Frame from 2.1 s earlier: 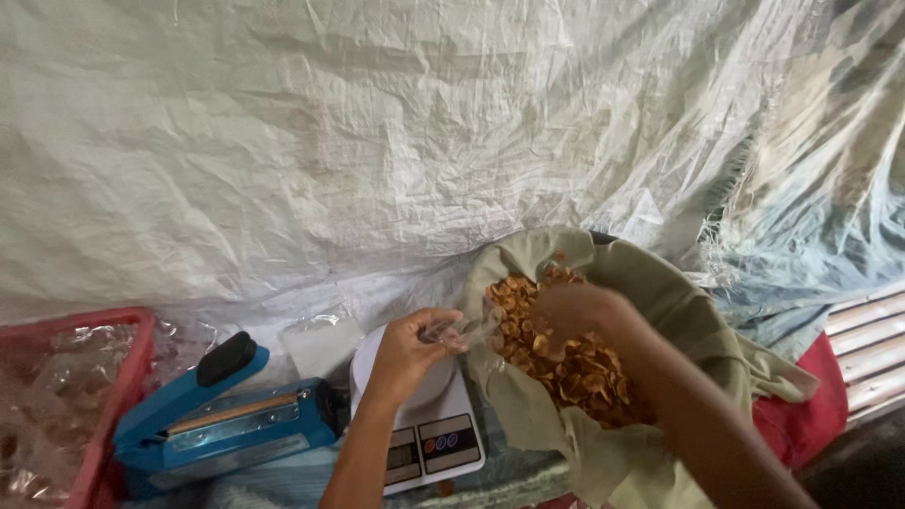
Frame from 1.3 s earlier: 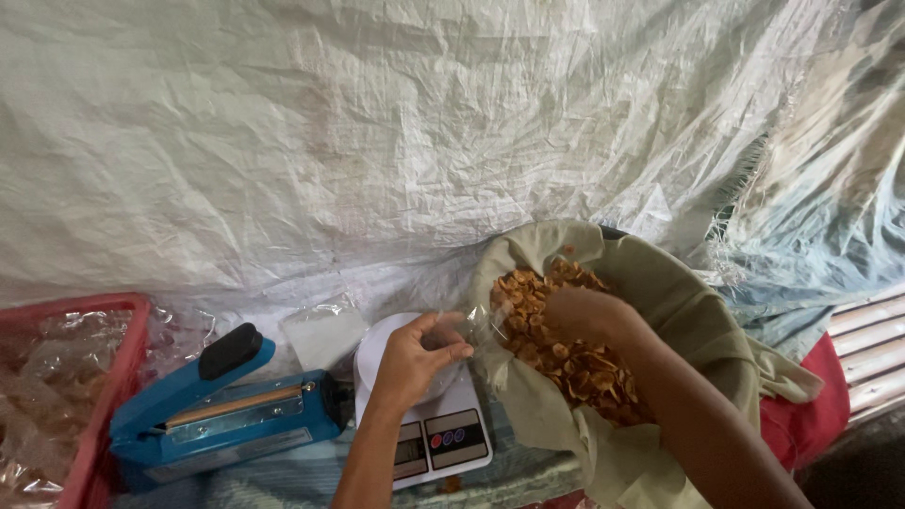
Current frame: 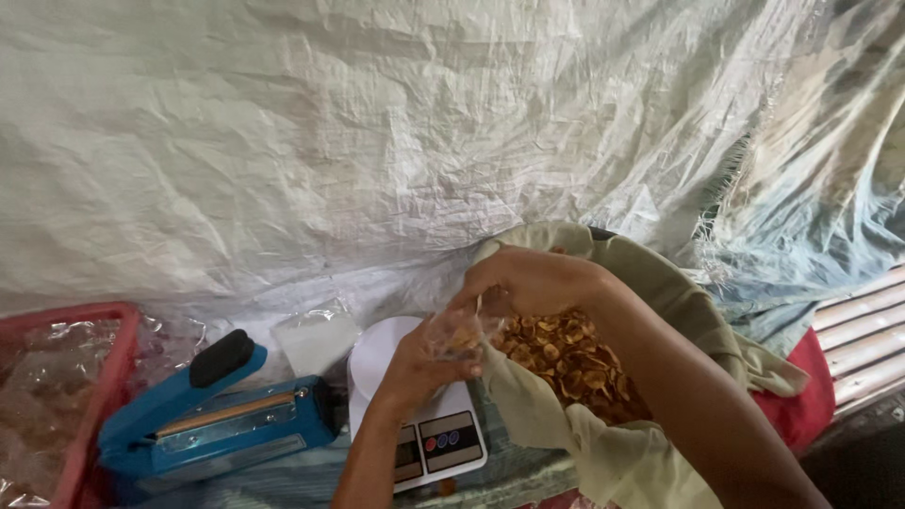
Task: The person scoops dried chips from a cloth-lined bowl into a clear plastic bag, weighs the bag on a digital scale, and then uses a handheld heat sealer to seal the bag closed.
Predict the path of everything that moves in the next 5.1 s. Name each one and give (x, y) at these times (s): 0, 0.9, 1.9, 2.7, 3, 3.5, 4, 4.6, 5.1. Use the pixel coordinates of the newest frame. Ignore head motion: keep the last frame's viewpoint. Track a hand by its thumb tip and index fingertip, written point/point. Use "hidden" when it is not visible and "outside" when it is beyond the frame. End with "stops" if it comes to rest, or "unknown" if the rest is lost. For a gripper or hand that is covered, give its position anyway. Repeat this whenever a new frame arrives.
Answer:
left hand: (477, 365)/(467, 313) (480, 361)/(478, 330) (477, 359)/(476, 332) (475, 355)/(471, 322) (478, 354)/(479, 338) (474, 349)/(470, 328) stops
right hand: (482, 320)/(453, 310) (567, 301)/(557, 295) (571, 264)/(574, 262) (462, 313)/(460, 309) (498, 289)/(484, 286) (586, 269)/(595, 261) (574, 268)/(571, 266) (566, 288)/(569, 278) (576, 283)/(581, 282)

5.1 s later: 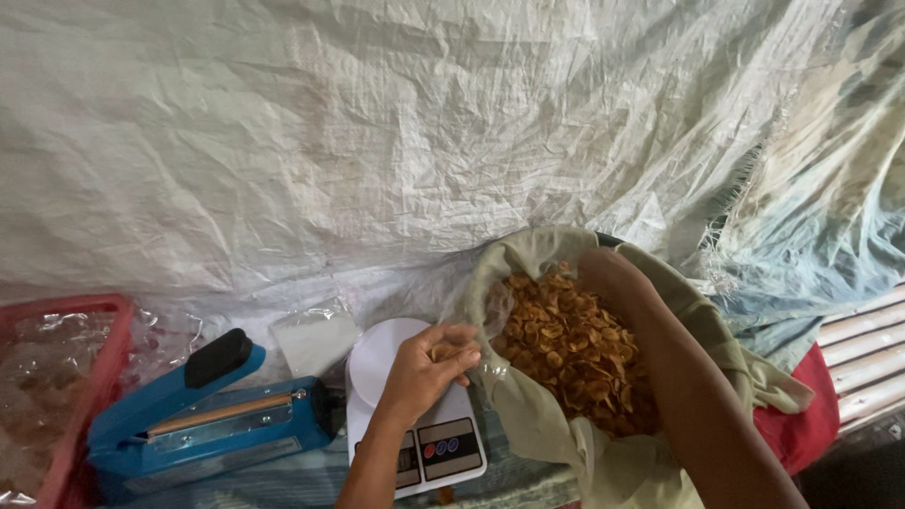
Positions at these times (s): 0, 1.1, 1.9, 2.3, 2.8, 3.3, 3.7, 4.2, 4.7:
dried orange chip: hidden hidden hidden (509, 263) (474, 316) (485, 330) (490, 335) (488, 334) hidden
left hand: (475, 354)/(475, 333) (485, 360)/(485, 335) (481, 350)/(482, 333) (481, 356)/(481, 334) (474, 358)/(469, 312) (478, 348)/(477, 329) stops
right hand: (580, 287)/(585, 286) (485, 296)/(467, 298) (547, 300)/(550, 300) (518, 256)/(512, 253) (498, 298)/(483, 299) (554, 300)/(553, 300) (563, 329)/(565, 336) (558, 286)/(548, 285) (507, 300)/(510, 298)

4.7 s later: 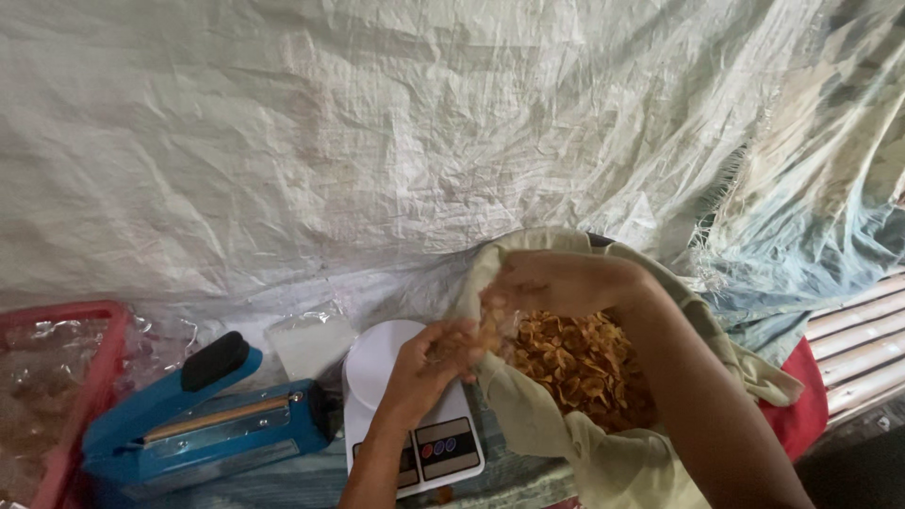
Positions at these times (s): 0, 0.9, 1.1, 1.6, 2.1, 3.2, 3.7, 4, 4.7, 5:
dried orange chip: hidden hidden hidden (515, 264) (489, 300) hidden hidden hidden hidden hidden
left hand: (476, 351)/(474, 326) (464, 339)/(462, 314) (468, 341)/(466, 319) (475, 354)/(470, 332) (470, 342)/(465, 320) (477, 350)/(477, 326) (478, 353)/(478, 327) (476, 352)/(474, 323) (483, 360)/(481, 327) (486, 367)/(478, 324)
right hand: (500, 300)/(504, 298) (549, 331)/(542, 323) (559, 352)/(552, 339) (531, 275)/(530, 261) (510, 323)/(500, 311) (557, 335)/(544, 309) (559, 305)/(570, 307) (556, 300)/(556, 301) (490, 287)/(490, 288) (491, 319)/(482, 309)

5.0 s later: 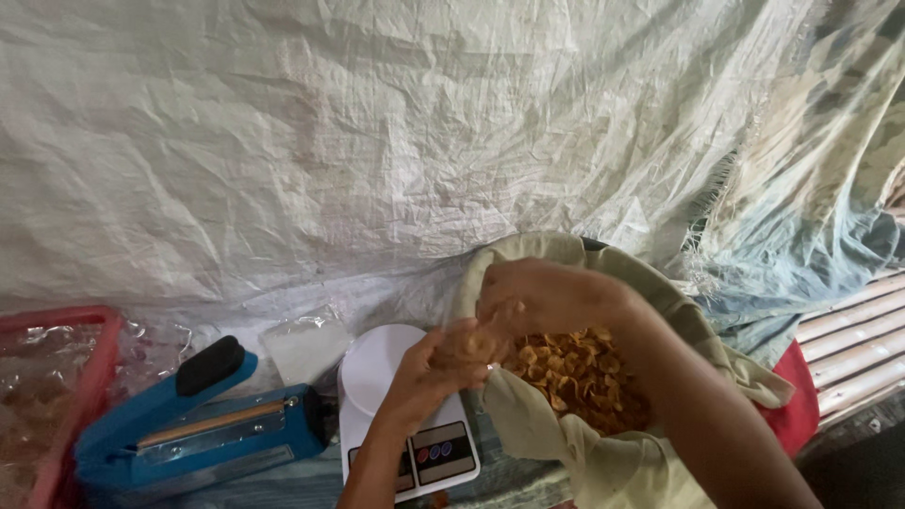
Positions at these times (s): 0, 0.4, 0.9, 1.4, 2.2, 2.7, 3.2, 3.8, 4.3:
left hand: (482, 371)/(474, 328) (475, 359)/(468, 327) (473, 354)/(467, 324) (476, 356)/(470, 324) (475, 352)/(469, 325) (473, 355)/(466, 323) (475, 354)/(468, 328) (478, 356)/(471, 328) (481, 361)/(470, 328)
right hand: (487, 323)/(478, 313) (508, 294)/(492, 271) (540, 312)/(530, 300) (539, 350)/(532, 307) (558, 391)/(514, 369) (551, 289)/(537, 290) (554, 296)/(546, 296) (567, 274)/(559, 272) (491, 299)/(480, 296)

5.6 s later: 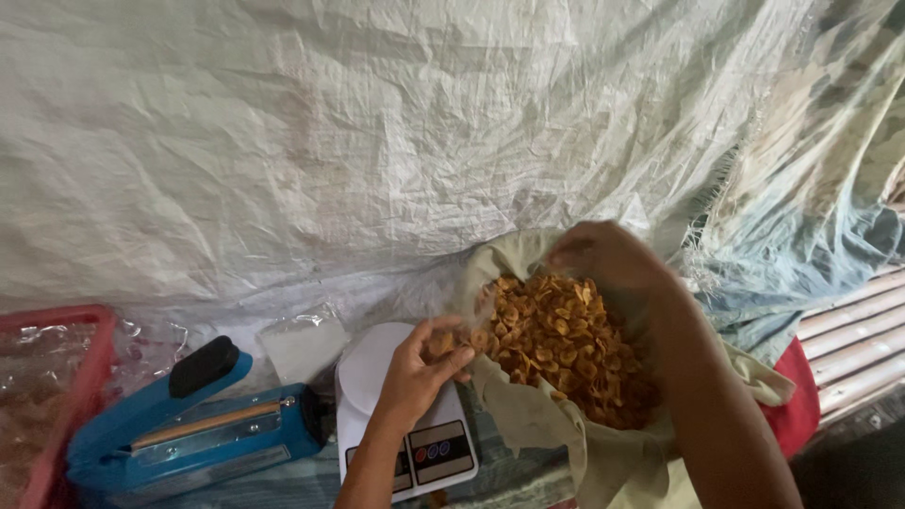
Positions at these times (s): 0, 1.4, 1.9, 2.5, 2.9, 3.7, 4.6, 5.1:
dried orange chip: hidden hidden (487, 266) (472, 333) hidden hidden hidden hidden
dried orange chip: hidden hidden hidden hidden hidden hidden (537, 248) (490, 329)
left hand: (469, 351)/(462, 325) (467, 351)/(460, 326) (467, 357)/(461, 321) (471, 366)/(445, 308) (474, 358)/(471, 333) (464, 347)/(451, 324) (469, 351)/(463, 326) (465, 345)/(464, 323)
right hand: (560, 264)/(556, 262) (544, 286)/(542, 280) (509, 273)/(496, 262) (479, 300)/(475, 291) (511, 281)/(490, 260) (569, 302)/(562, 298) (540, 251)/(533, 241) (511, 311)/(509, 306)

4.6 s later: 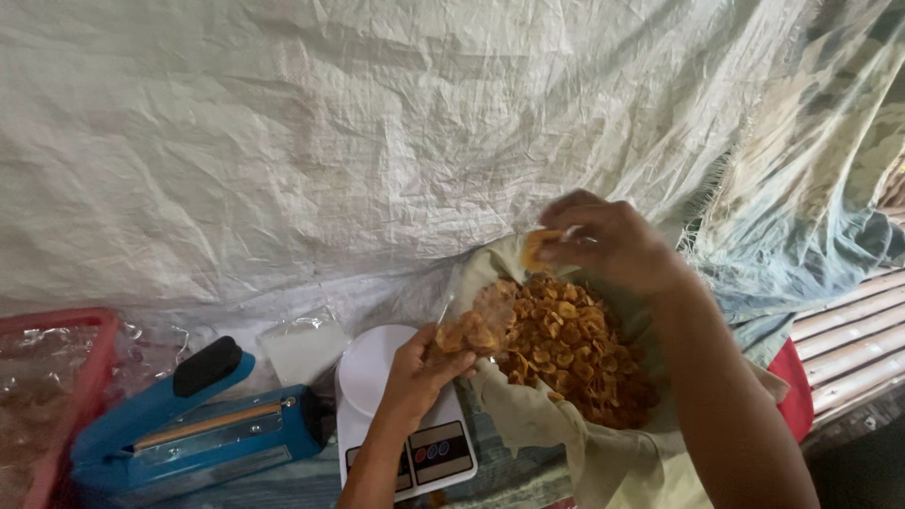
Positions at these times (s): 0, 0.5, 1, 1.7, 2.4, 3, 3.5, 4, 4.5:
clear plastic bag: (472, 325) (471, 328) (471, 327) (463, 336) (468, 335) (450, 331) stops
dried orange chip: (536, 250) (490, 331) hidden hidden hidden hidden hidden hidden hidden
left hand: (470, 353)/(463, 328) (465, 347)/(464, 326) (479, 364)/(458, 318) (472, 359)/(466, 325) (476, 362)/(458, 326) (467, 355)/(443, 318) (466, 352)/(455, 323) stops
right hand: (538, 253)/(531, 244) (511, 312)/(509, 308) (486, 290)/(491, 287) (561, 304)/(558, 298) (479, 302)/(469, 306) (528, 285)/(533, 284) (549, 324)/(549, 318) (557, 306)/(552, 308) (561, 297)/(558, 295)

